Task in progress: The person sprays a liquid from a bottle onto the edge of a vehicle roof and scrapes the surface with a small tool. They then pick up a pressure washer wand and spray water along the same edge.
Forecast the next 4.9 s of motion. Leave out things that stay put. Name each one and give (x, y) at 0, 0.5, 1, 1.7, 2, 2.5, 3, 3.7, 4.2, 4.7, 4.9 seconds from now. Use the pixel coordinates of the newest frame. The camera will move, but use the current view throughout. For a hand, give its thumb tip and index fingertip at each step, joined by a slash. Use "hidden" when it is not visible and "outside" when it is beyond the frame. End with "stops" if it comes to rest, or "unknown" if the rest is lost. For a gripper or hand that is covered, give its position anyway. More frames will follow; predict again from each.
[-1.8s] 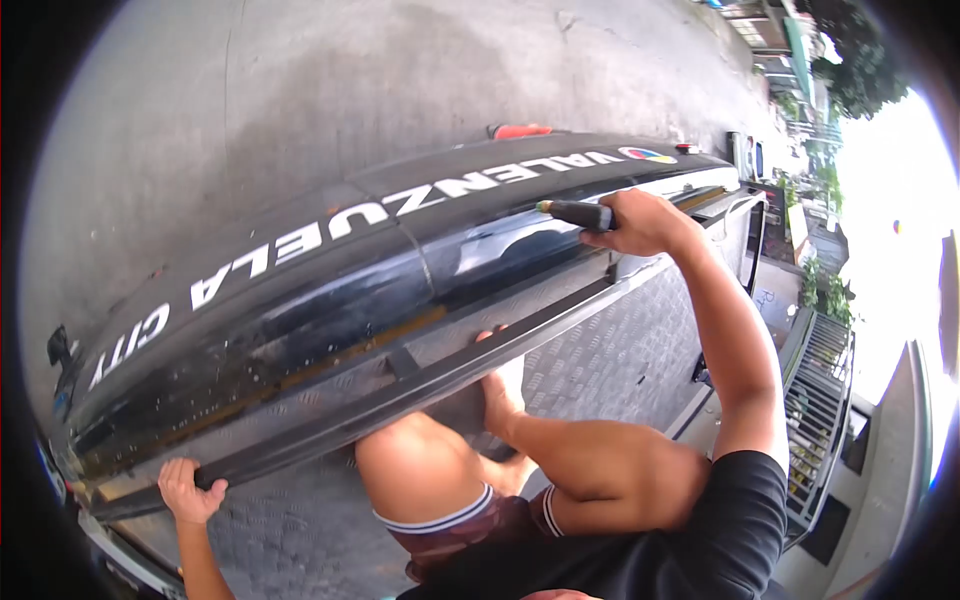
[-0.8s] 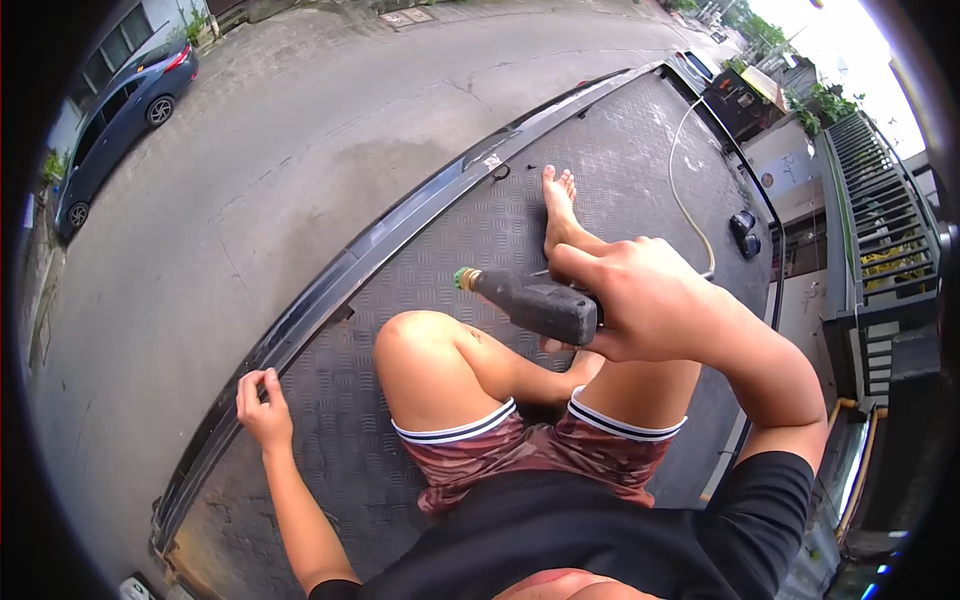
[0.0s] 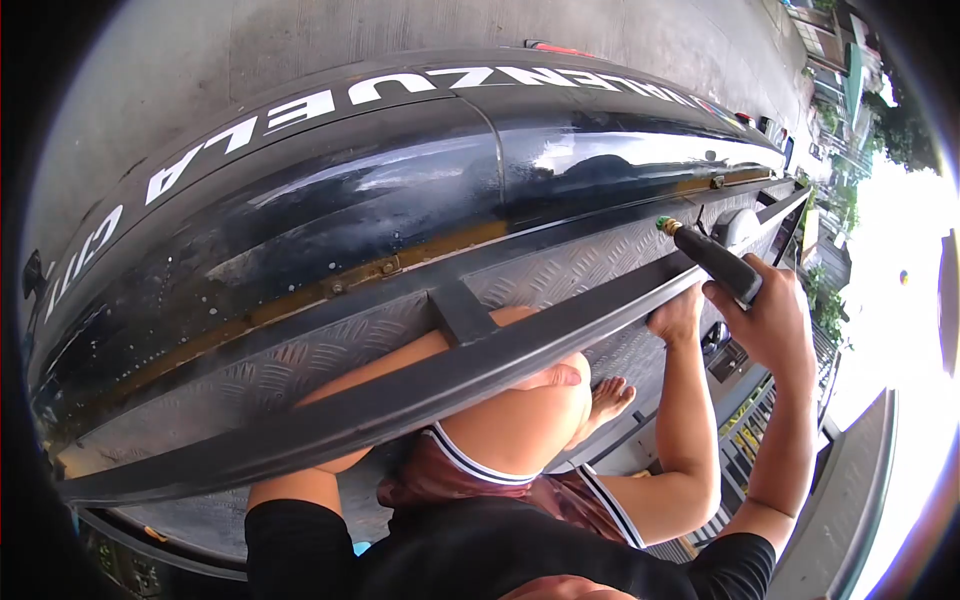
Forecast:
black pressure washer spray gun: (717, 261) (626, 190) (615, 186) (661, 156) (650, 173) (639, 169) (691, 150) (699, 156) (703, 186) (714, 191) (713, 191)
left hand: (580, 367)/(577, 340) (577, 347)/(576, 324) (584, 331)/(582, 310) (564, 376)/(562, 357) (559, 379)/(557, 361) (555, 387)/(555, 370) (562, 388)/(560, 373) (561, 391)/(559, 377) (564, 383)/(557, 369) (581, 382)/(568, 360) (580, 380)/(561, 360)
right hand: (713, 292)/(735, 283) (640, 206)/(657, 191) (624, 196)/(650, 182) (663, 173)/(689, 167) (657, 187)/(677, 175) (651, 182)/(666, 171) (682, 159)/(707, 159) (691, 166)/(715, 168) (701, 202)/(722, 200) (721, 215)/(742, 206) (720, 214)/(741, 210)

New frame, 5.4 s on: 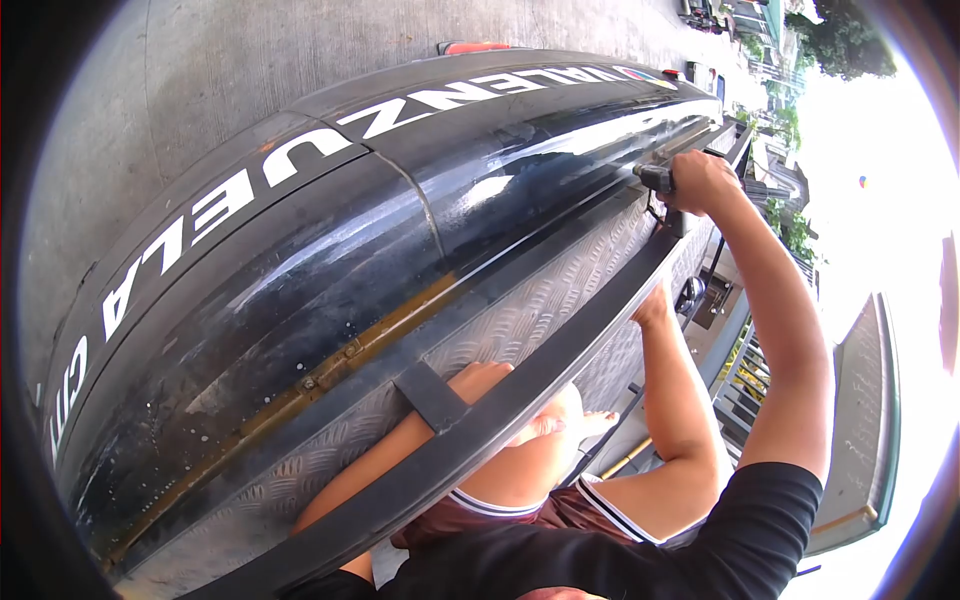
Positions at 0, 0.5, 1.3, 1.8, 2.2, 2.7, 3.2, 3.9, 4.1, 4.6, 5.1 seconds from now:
black pressure washer spray gun: (657, 178) (675, 163) (683, 163) (664, 169) (676, 170) (665, 188) (608, 341) (376, 497) (415, 514) (596, 565) outside
left hand: (557, 417)/(534, 397) (562, 406)/(539, 386) (556, 408)/(533, 389) (553, 411)/(530, 392) (552, 413)/(530, 393) (545, 421)/(526, 398) (516, 435)/(502, 410) (503, 420)/(485, 394) (509, 418)/(490, 391) (549, 406)/(533, 379) (247, 554)/(251, 564)
right hand: (665, 197)/(686, 189) (680, 181)/(698, 168) (673, 182)/(705, 177) (672, 194)/(696, 179) (712, 181)/(710, 177) (678, 197)/(683, 183) (589, 349)/(595, 289) (411, 549)/(392, 452) (452, 562)/(431, 470) (584, 592)/(610, 539) outside

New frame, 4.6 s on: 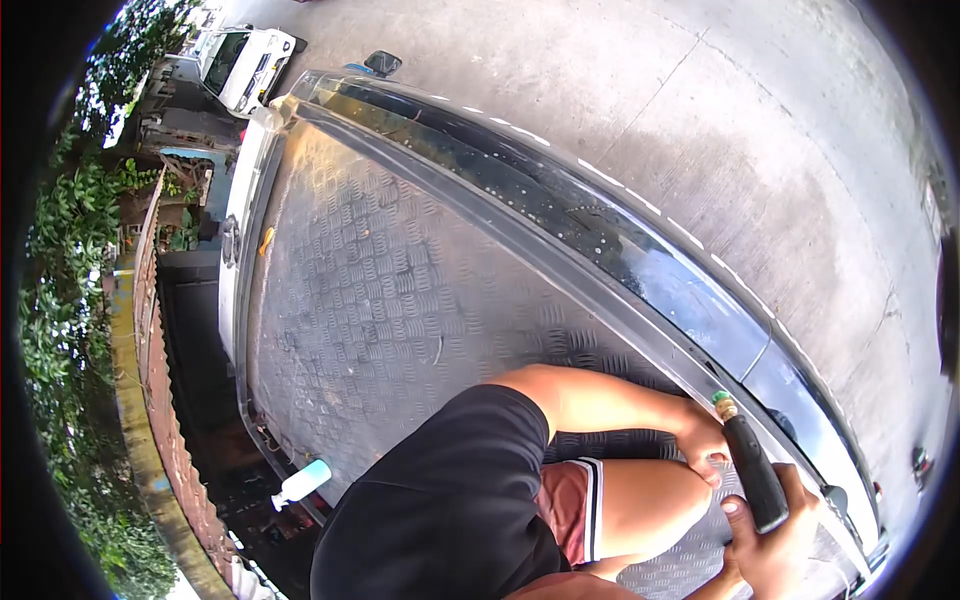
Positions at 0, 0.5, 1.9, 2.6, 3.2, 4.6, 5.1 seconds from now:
black pressure washer spray gun: (754, 469) (581, 582) (736, 322) (682, 277) (696, 290) (673, 289) (717, 330)
left hand: (706, 486)/(714, 468) (539, 273)/(522, 276) (455, 192)/(418, 189) (454, 193)/(417, 188) (457, 195)/(421, 190) (454, 198)/(415, 189) (457, 194)/(427, 193)
right hand: (718, 498)/(761, 475) outside/(617, 592) (748, 355)/(763, 342) (702, 306)/(718, 295) (719, 315)/(731, 305) (696, 320)/(705, 307) (746, 357)/(749, 338)

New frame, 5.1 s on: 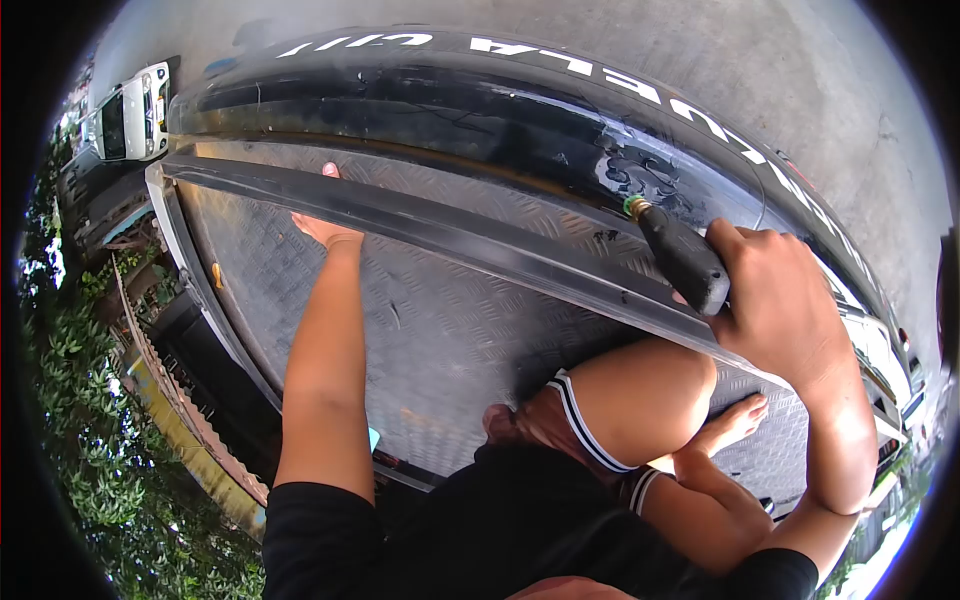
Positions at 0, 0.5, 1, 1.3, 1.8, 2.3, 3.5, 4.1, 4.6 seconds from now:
black pressure washer spray gun: (682, 256) (725, 260) (603, 223) (665, 253) (719, 227) (799, 241) (674, 249) (742, 289) (794, 288)
left hand: (331, 162)/(307, 173) (329, 162)/(299, 174) (323, 167)/(296, 171) (328, 163)/(296, 170) (324, 164)/(295, 171) (327, 161)/(296, 174) (384, 169)/(349, 198) stops
right hand: (727, 294)/(730, 266) (769, 293)/(765, 268) (661, 238)/(660, 226) (720, 269)/(720, 255) (744, 258)/(758, 239) (817, 273)/(828, 244) (724, 256)/(728, 233) (780, 291)/(782, 274) (818, 302)/(822, 290)

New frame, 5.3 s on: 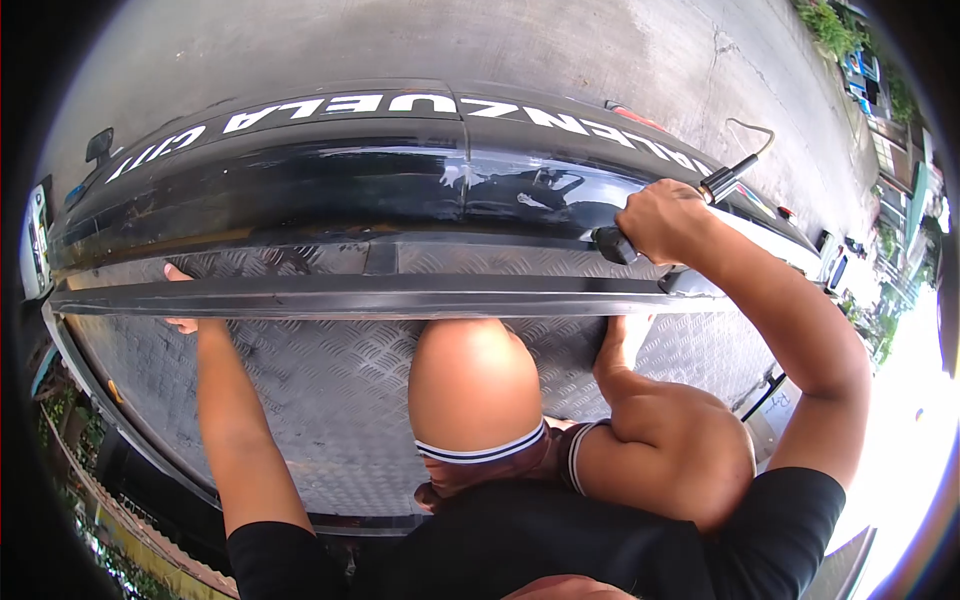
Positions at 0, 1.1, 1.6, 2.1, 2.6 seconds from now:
black pressure washer spray gun: (614, 243) (696, 249) (713, 255) (736, 258) (752, 262)
right hand: (655, 238)/(652, 234) (732, 259)/(723, 250) (743, 264)/(736, 257) (763, 270)/(755, 262) (777, 274)/(771, 266)

